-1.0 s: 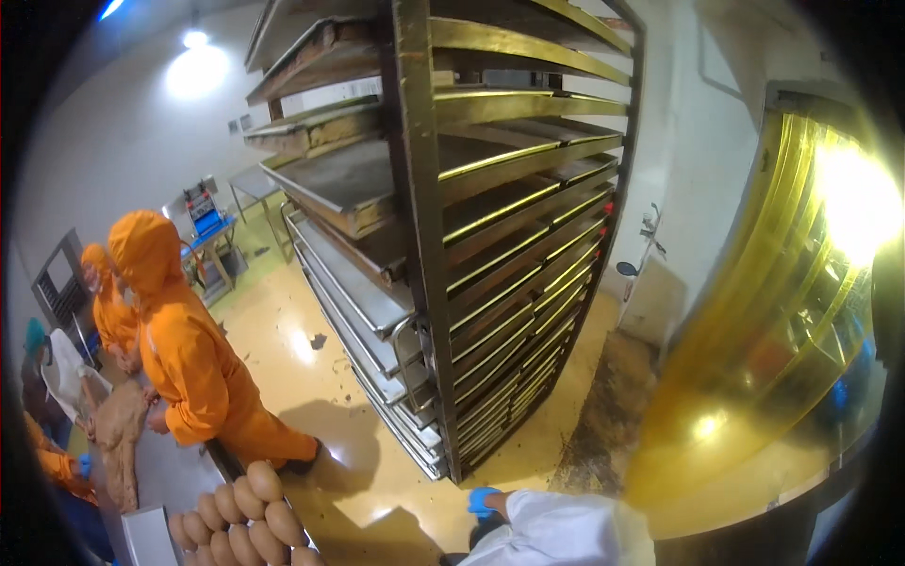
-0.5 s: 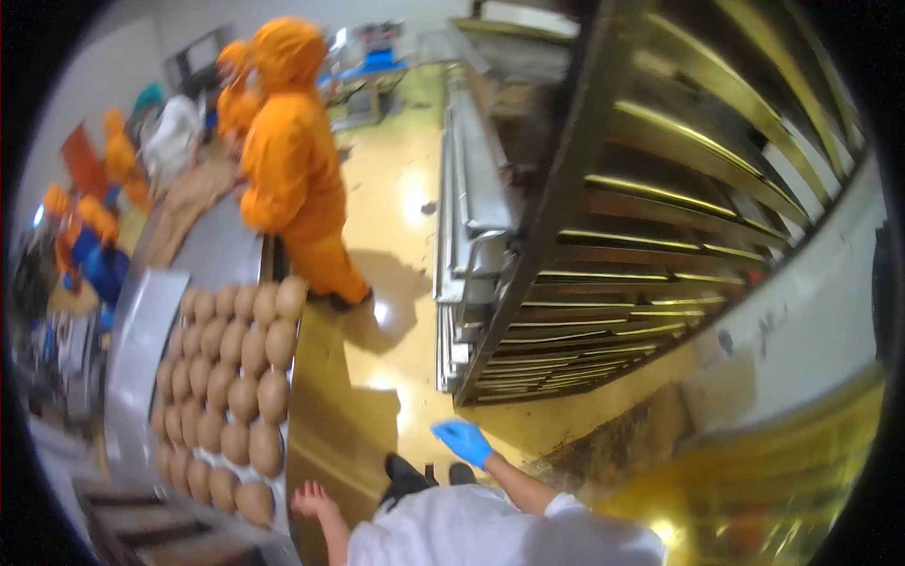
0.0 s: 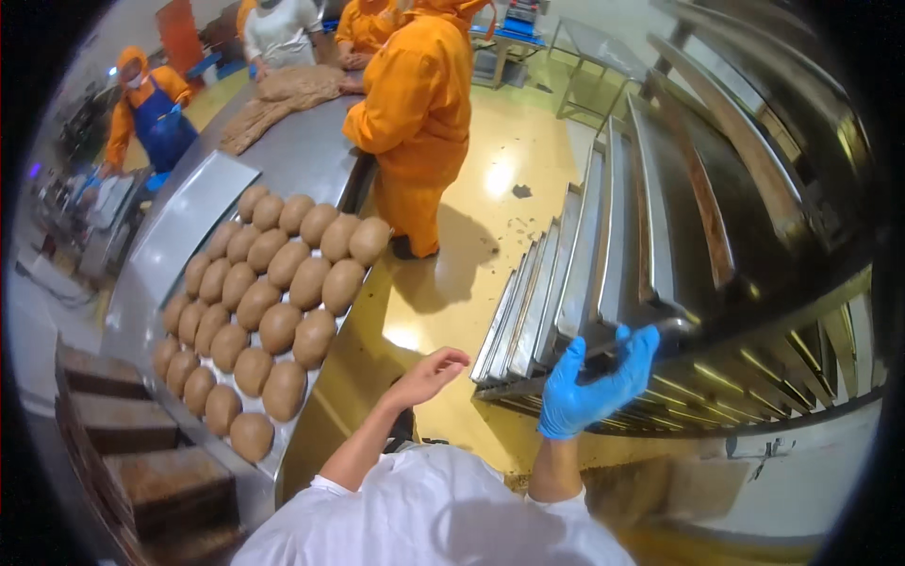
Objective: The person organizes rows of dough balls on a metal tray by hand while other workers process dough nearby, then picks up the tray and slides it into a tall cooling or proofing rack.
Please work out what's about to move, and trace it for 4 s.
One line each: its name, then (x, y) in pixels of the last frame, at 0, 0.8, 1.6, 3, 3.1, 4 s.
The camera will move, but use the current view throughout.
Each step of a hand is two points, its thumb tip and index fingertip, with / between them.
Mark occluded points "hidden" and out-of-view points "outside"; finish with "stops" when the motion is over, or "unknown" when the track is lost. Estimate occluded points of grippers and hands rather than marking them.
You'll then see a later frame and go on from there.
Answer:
tall metal rack with trays: (679, 269) (720, 270) (735, 261) (692, 300) (678, 300) hidden
left hand: (458, 370)/(464, 362) (614, 376)/(633, 358) (634, 117)/(626, 108) (435, 258)/(436, 263) (405, 267)/(404, 271) (223, 392)/(234, 373)
right hand: (590, 342)/(644, 333) (641, 375)/(675, 399) (611, 381)/(632, 409) (712, 446)/(725, 440) (642, 300)/(662, 301) (336, 184)/(326, 200)

